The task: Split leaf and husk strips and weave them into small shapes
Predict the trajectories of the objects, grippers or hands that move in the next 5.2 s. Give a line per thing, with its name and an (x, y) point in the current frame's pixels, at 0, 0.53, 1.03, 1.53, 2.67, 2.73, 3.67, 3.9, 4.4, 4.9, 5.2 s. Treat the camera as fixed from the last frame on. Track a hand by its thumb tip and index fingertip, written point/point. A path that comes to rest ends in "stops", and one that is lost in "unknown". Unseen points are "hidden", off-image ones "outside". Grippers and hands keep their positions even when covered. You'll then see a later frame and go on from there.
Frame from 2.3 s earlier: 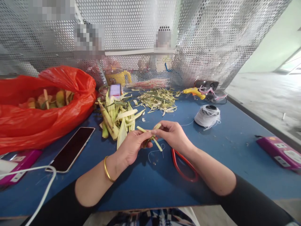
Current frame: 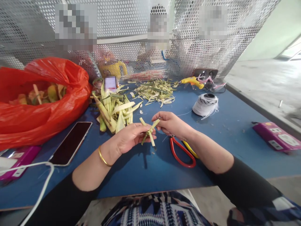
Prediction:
woven leaf strip piece: (150, 131) (144, 123) (152, 136) (148, 126) (151, 135) (151, 137) (145, 126) (142, 123) (151, 134) (143, 121) (147, 133)
left hand: (152, 127)/(155, 130) (148, 120)/(148, 125) (159, 135)/(157, 140) (153, 124)/(153, 124) (157, 136)/(151, 130) (158, 139)/(151, 132) (151, 123)/(149, 123) (146, 122)/(144, 120) (156, 134)/(146, 127) (144, 120)/(137, 117) (151, 132)/(145, 126)
right hand: (154, 124)/(153, 122) (153, 122)/(153, 125) (151, 126)/(155, 129) (150, 124)/(155, 128) (152, 122)/(154, 127) (153, 122)/(155, 126) (154, 127)/(156, 132) (150, 128)/(153, 133) (152, 123)/(157, 128) (150, 126)/(149, 130) (154, 128)/(152, 131)

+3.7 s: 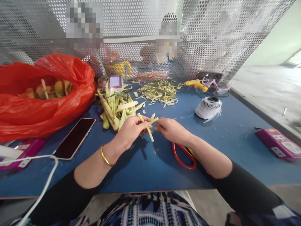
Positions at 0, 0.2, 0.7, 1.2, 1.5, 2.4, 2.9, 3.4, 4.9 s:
woven leaf strip piece: (148, 126) (145, 122) (154, 134) (146, 121) (150, 132) (148, 129) (153, 133) (147, 121) (154, 137)
left hand: (154, 123)/(152, 123) (149, 122)/(147, 119) (159, 133)/(149, 126) (147, 120)/(141, 116) (153, 132)/(148, 126) (149, 127)/(147, 123) (157, 133)/(150, 124) (149, 121)/(142, 117) (152, 137)/(149, 134)
right hand: (156, 127)/(158, 132) (153, 128)/(156, 133) (155, 123)/(159, 128) (152, 126)/(152, 129) (156, 128)/(155, 131) (154, 128)/(153, 131) (153, 126)/(158, 130) (152, 124)/(153, 129) (157, 130)/(155, 135)

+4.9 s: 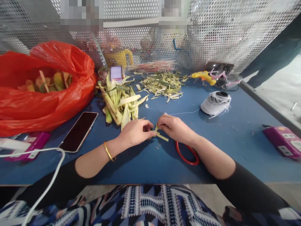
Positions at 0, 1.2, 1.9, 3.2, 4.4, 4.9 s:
woven leaf strip piece: (158, 132) (155, 124) (157, 132) (153, 122) stops
left hand: (155, 132)/(152, 129) (155, 123)/(155, 123) (157, 133)/(159, 133) (155, 122)/(156, 122) (152, 121)/(153, 119) (152, 123)/(154, 122)
right hand: (160, 126)/(159, 130) (160, 121)/(159, 125) (160, 122)/(161, 127) (157, 121)/(160, 125) (159, 120)/(157, 121) (157, 122)/(156, 125)

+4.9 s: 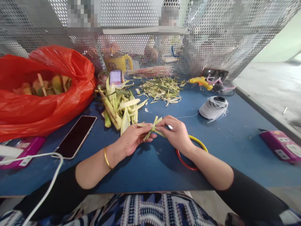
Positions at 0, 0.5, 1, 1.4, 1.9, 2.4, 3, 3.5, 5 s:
woven leaf strip piece: (153, 127) (153, 126) (147, 121) (145, 119) (148, 123) (149, 124) (149, 125) (146, 121) (146, 120)
red and yellow handled scissors: (183, 146) (183, 146) (181, 139) (182, 143) (176, 144) (175, 146) (173, 146) (177, 145) (171, 155)
left hand: (153, 127)/(154, 126) (153, 127)/(155, 126) (148, 121)/(149, 119) (145, 119)/(146, 119) (150, 123)/(151, 124) (152, 125)/(153, 127) (152, 124)/(149, 123) (147, 120)/(145, 118) (148, 123)/(145, 118)
right hand: (157, 126)/(157, 129) (158, 125)/(159, 126) (191, 149)/(185, 132) (178, 151)/(176, 135) (168, 151)/(167, 136) (167, 152)/(165, 139) (165, 153)/(163, 144) (169, 152)/(168, 135) (169, 151)/(167, 166)

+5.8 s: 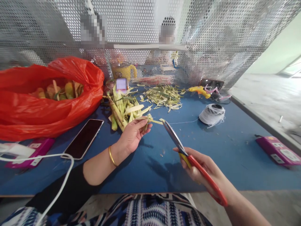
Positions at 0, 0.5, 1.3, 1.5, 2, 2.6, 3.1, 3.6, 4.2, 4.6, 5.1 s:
woven leaf strip piece: (150, 120) (154, 125) (156, 130) (157, 130) (155, 131) (156, 131) (155, 128) (155, 129) (157, 132) stops
red and yellow handled scissors: (185, 155) (184, 148) (185, 152) stops
left hand: (149, 120)/(146, 119) (154, 123)/(153, 125) (158, 130)/(159, 130) (159, 133)/(161, 134) (161, 133)/(158, 136) (159, 134)/(157, 137) (161, 129)/(157, 132) (162, 130)/(158, 132) (164, 133)/(159, 135) (164, 135)/(160, 137) (163, 133)/(159, 135)
right hand: (189, 165)/(174, 150) (186, 154)/(184, 145) (157, 128)/(159, 129) (157, 128)/(160, 130) (159, 129)/(159, 133) (160, 129)/(159, 132) (162, 125)/(160, 128) (160, 127)/(160, 128) (163, 124)/(159, 125) (160, 128)/(159, 132) (160, 128)/(159, 131)

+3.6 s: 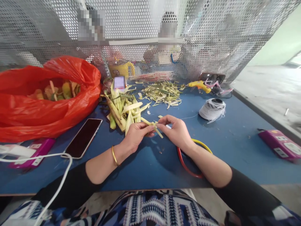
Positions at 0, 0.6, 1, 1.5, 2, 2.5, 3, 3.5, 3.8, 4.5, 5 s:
woven leaf strip piece: (153, 126) (154, 129) (156, 130) (155, 129) (150, 122) (149, 120) (146, 117) (147, 120) (148, 121) (152, 125) (155, 133)
left hand: (160, 127)/(156, 129) (161, 129)/(157, 132) (162, 132)/(158, 134) (160, 129)/(157, 132) (154, 123)/(153, 123) (150, 120)/(151, 120) (147, 118)/(148, 118) (152, 121)/(152, 121) (152, 122)/(153, 122) (154, 124)/(156, 128) (157, 131)/(160, 135)
right hand: (158, 124)/(158, 125) (161, 121)/(157, 121) (157, 125)/(157, 129) (158, 124)/(157, 128) (191, 148)/(185, 139) (194, 156)/(185, 143) (181, 168)/(178, 147) (171, 154)/(169, 141) (173, 155)/(168, 143) (183, 159)/(177, 143) (181, 157)/(171, 153)

